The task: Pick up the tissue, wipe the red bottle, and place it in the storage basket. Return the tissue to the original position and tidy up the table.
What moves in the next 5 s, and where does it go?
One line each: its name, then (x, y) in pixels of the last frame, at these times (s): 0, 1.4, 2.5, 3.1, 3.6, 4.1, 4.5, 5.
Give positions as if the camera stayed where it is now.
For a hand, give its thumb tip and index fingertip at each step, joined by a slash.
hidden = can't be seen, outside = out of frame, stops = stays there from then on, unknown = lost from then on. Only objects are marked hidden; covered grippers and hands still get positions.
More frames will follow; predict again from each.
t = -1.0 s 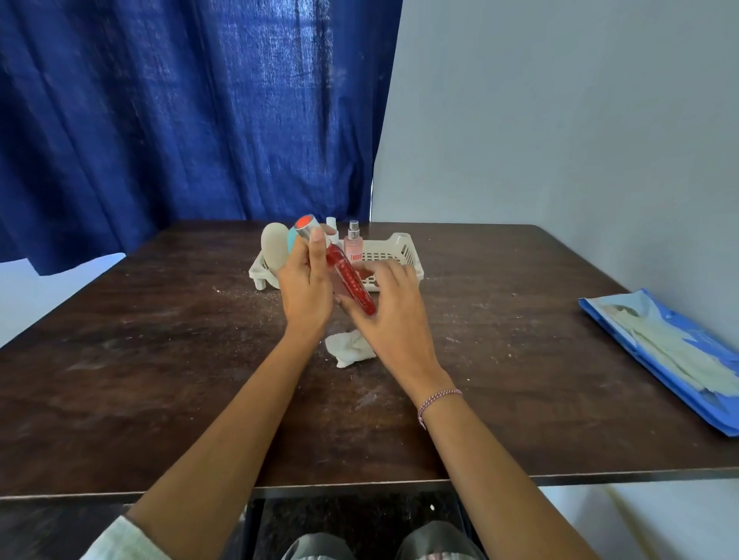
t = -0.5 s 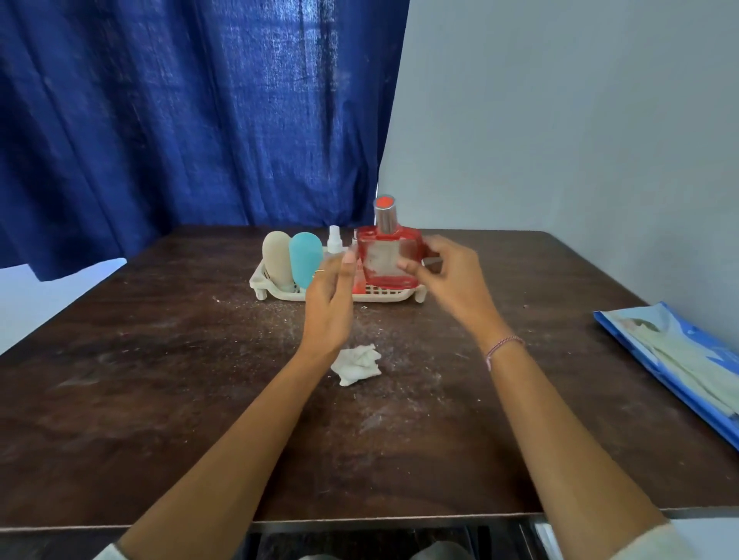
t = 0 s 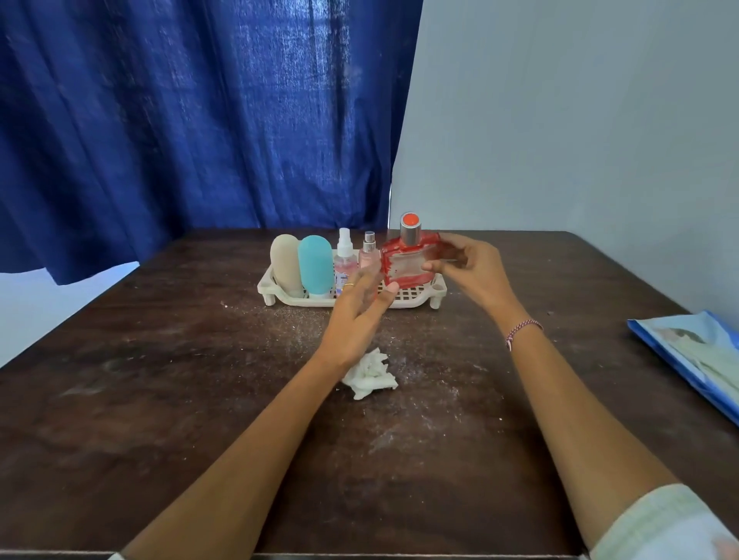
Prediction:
crumpled white tissue: (369, 374) (369, 374) (487, 366) (652, 363) (646, 366) (676, 379) stops
left hand: (395, 283)/(387, 254) (390, 297)/(388, 280) (386, 347)/(355, 320) (388, 351)/(354, 324) (387, 353)/(355, 324) (387, 353)/(352, 318) (390, 349)/(355, 308) (387, 347)/(358, 307)
right hand: (420, 267)/(428, 235) (422, 257)/(435, 234) (504, 355)/(485, 338) (688, 374)/(665, 354) (652, 370)/(643, 363) (555, 349)/(569, 312) (412, 341)/(432, 295) (403, 349)/(419, 309)

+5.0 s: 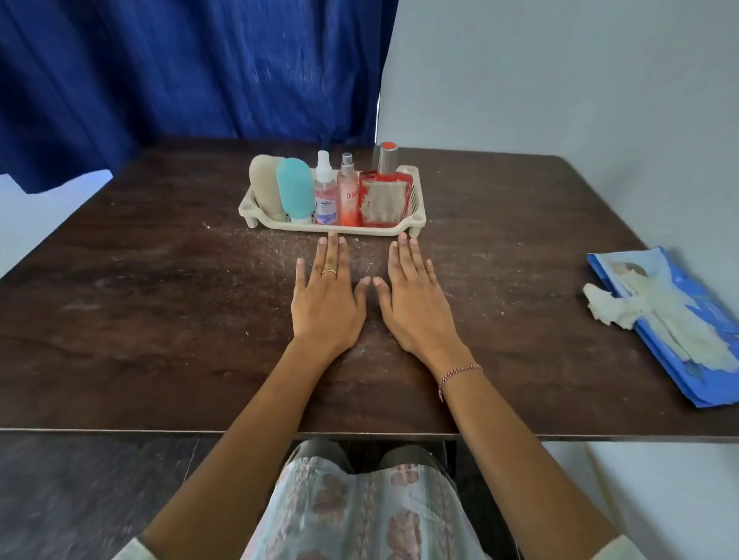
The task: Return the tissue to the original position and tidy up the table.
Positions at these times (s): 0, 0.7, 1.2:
left hand: (364, 273)/(337, 234) (361, 271)/(335, 230) (350, 234)/(329, 191)
right hand: (378, 276)/(397, 238) (375, 268)/(395, 246) (367, 239)/(390, 208)

